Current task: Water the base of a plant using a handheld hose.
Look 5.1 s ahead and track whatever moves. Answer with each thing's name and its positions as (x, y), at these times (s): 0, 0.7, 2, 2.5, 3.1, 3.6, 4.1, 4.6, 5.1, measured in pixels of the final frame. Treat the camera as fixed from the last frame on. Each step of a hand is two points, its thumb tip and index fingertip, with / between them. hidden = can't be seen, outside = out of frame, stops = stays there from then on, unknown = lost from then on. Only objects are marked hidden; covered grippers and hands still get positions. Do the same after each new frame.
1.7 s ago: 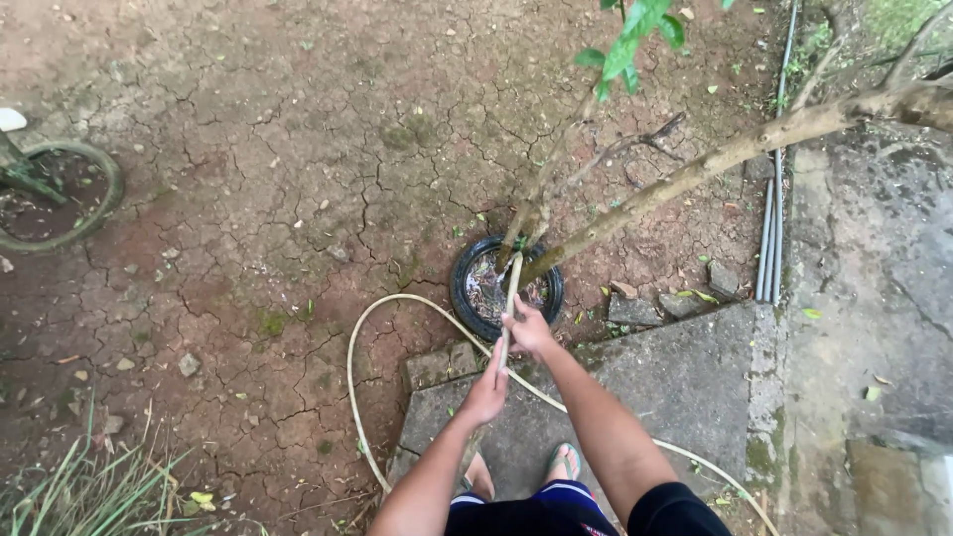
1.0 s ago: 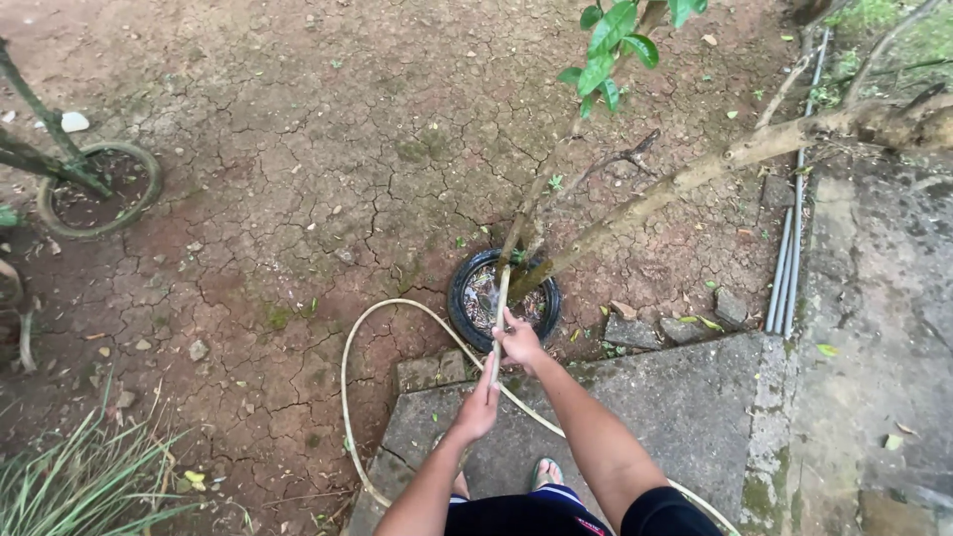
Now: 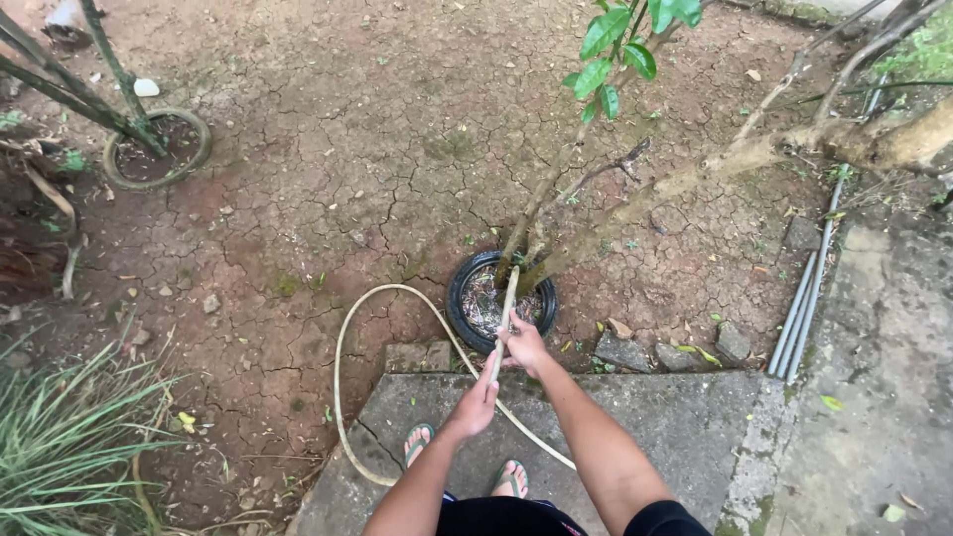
beige garden hose: (502, 339) (472, 326) (470, 348) (521, 344) (555, 326) (551, 320) (546, 319) (536, 315) (518, 345)
left hand: (497, 384)/(493, 349) (462, 364)/(462, 332) (449, 388)/(455, 354) (520, 391)/(513, 355) (563, 365)/(551, 331) (555, 363)/(545, 328) (549, 361)/(539, 326) (540, 355)/(530, 322) (523, 380)/(510, 347)
right hand: (497, 330)/(509, 308) (470, 315)/(487, 294) (479, 334)/(498, 319) (521, 324)/(527, 306) (552, 303)/(554, 285) (549, 299)/(552, 281) (544, 299)/(548, 284) (535, 293)/(539, 276) (515, 328)/(518, 311)

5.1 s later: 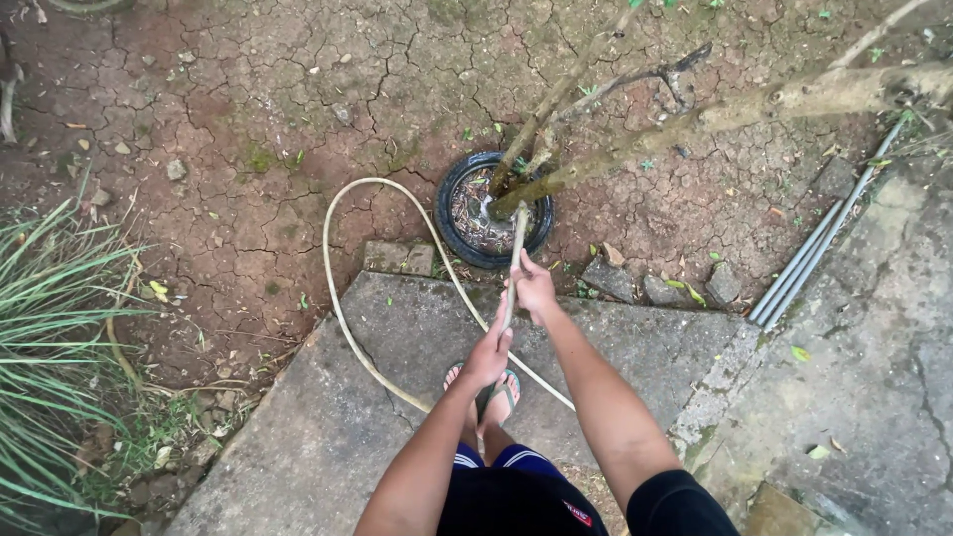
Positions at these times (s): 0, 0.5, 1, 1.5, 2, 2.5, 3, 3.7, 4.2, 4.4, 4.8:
beige garden hose: (512, 289) (487, 312) (494, 324) (498, 291) (465, 263) (434, 248) (447, 231) (452, 236) (431, 233) (428, 238) (426, 241)
left hand: (511, 330)/(503, 294) (484, 355)/(478, 322) (490, 368)/(487, 334) (496, 329)/(490, 298) (450, 293)/(454, 261) (411, 271)/(419, 241) (423, 247)/(436, 218) (425, 249)/(438, 221) (402, 250)/(417, 227) (399, 255)/(415, 233) (396, 259)/(411, 237)
right hand: (512, 267)/(520, 247) (486, 291)/(493, 274) (493, 304)/(500, 284) (499, 270)/(510, 251) (473, 246)/(488, 232) (447, 234)/(466, 222) (463, 218)/(481, 210) (466, 232)/(485, 226) (445, 225)/(465, 220) (443, 229)/(463, 224) (440, 231)/(459, 226)

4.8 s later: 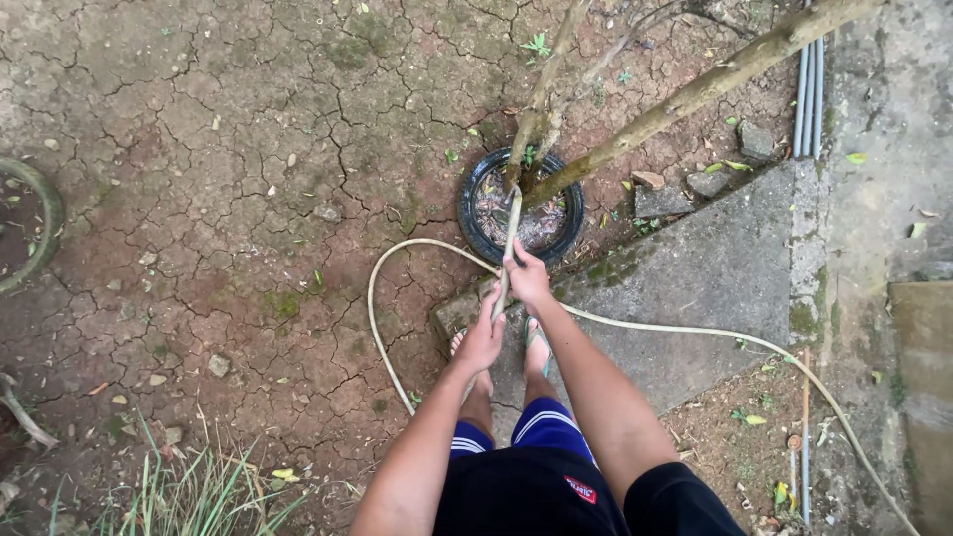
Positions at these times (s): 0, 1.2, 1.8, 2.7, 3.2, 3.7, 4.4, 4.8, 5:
beige garden hose: (505, 277) (562, 324) (576, 329) (586, 322) (622, 309) (636, 274) (602, 282) (585, 277) (571, 271)
left hand: (502, 316)/(496, 286) (572, 367)/(561, 341) (586, 373)/(574, 347) (601, 365)/(587, 342) (639, 351)/(624, 325) (654, 313)/(636, 290) (621, 321)/(604, 298) (599, 316)/(584, 288) (583, 310)/(566, 283)
right hand: (505, 257)/(513, 237) (556, 306)/(555, 282) (573, 311)/(573, 287) (581, 303)/(578, 278) (614, 290)/(611, 265) (629, 254)/(624, 227) (595, 260)/(591, 234) (579, 255)/(578, 231) (564, 249)/(565, 223)

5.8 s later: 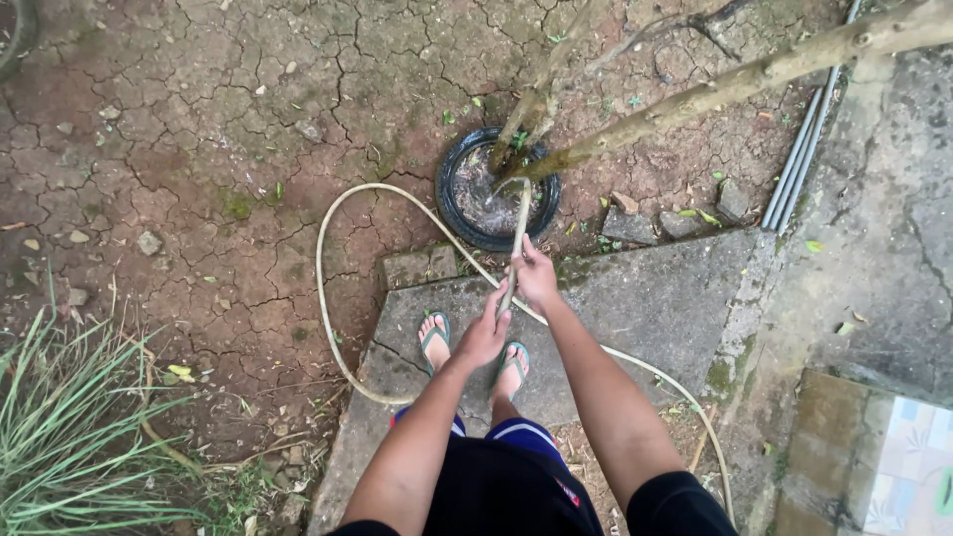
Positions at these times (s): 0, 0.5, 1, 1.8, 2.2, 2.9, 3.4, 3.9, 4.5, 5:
beige garden hose: (512, 274) (526, 264) (527, 265) (529, 255) (526, 251) (531, 276) (539, 296) (552, 305) (559, 309) (542, 307)
left hand: (507, 311)/(503, 283) (523, 299)/(520, 272) (524, 298)/(520, 274) (521, 291)/(518, 268) (519, 288)/(516, 265) (522, 315)/(519, 293) (537, 335)/(533, 311) (552, 346)/(548, 322) (560, 350)/(555, 323) (540, 349)/(535, 323)
right hand: (513, 255)/(523, 233) (527, 240)/(537, 217) (530, 238)/(540, 216) (532, 232)/(545, 209) (529, 230)/(541, 209) (533, 259)/(544, 239) (542, 277)/(550, 257) (550, 288)/(555, 265) (557, 288)/(562, 264) (544, 290)/(550, 266)

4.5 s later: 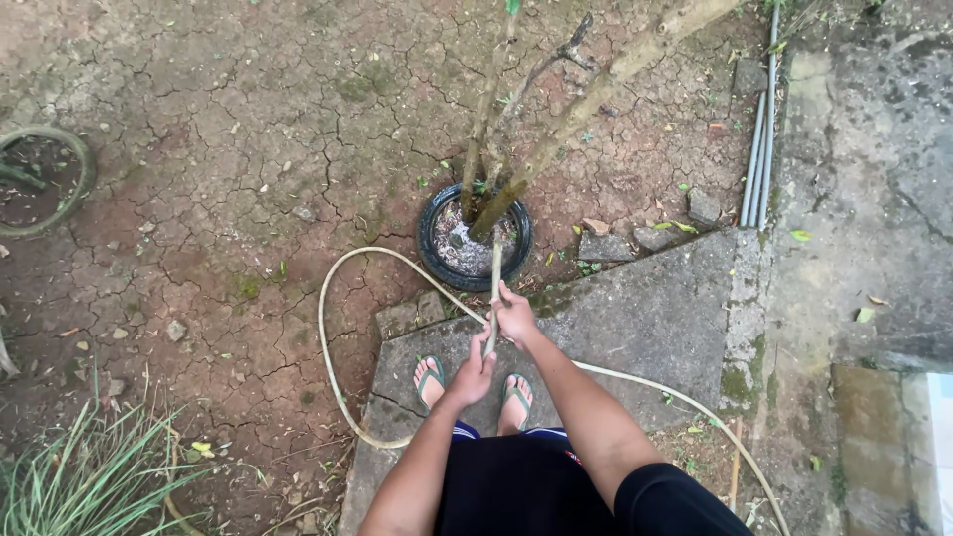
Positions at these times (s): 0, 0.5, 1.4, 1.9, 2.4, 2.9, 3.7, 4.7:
beige garden hose: (493, 317) (477, 317) (421, 283) (380, 259) (374, 248) (369, 248) (425, 232) (460, 262)
left hand: (494, 353)/(487, 328) (476, 355)/(471, 332) (416, 315)/(412, 283) (370, 301)/(362, 268) (354, 298)/(353, 271) (350, 295)/(350, 267) (418, 279)/(413, 249) (452, 308)/(447, 279)
right hand: (491, 299)/(496, 279) (477, 301)/(483, 281) (419, 268)/(431, 245) (390, 236)/(405, 217) (382, 227)/(400, 208) (377, 227)/(392, 208) (428, 211)/(433, 194) (463, 238)/(469, 223)

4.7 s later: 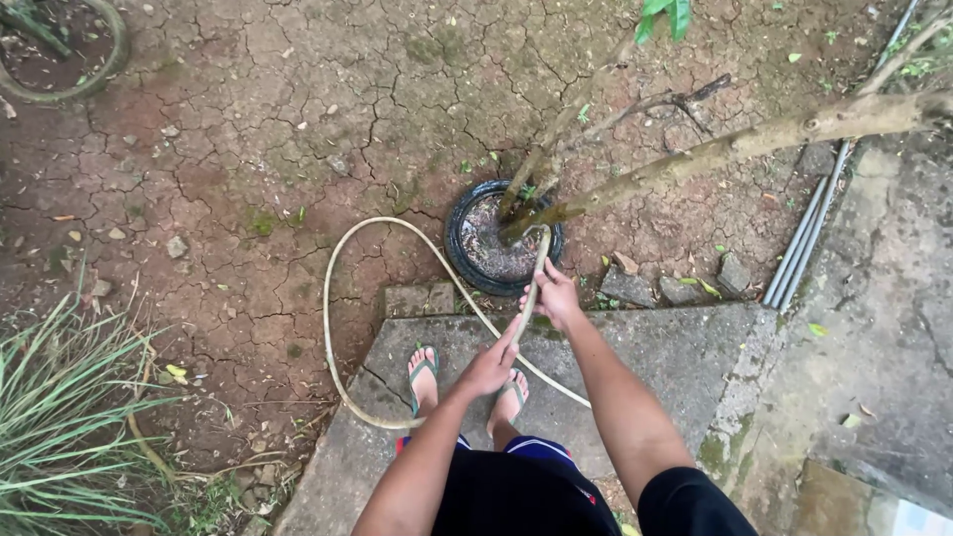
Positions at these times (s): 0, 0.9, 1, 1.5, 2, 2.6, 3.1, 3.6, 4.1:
beige garden hose: (532, 298) (559, 314) (557, 315) (546, 306) (548, 309) (555, 300) (553, 305) (544, 312) (540, 320)
left hand: (517, 346)/(519, 314) (560, 371)/(556, 335) (557, 371)/(553, 336) (544, 363)/(541, 330) (544, 365)/(542, 330) (559, 361)/(552, 326) (560, 364)/(552, 332) (545, 367)/(538, 334) (539, 371)/(534, 339)
right hand: (538, 272)/(544, 256) (555, 288)/(558, 269) (554, 290)/(556, 271) (546, 278)/(551, 258) (547, 273)/(551, 253) (549, 267)/(550, 247) (547, 277)/(547, 257) (542, 286)/(552, 264) (538, 294)/(547, 275)

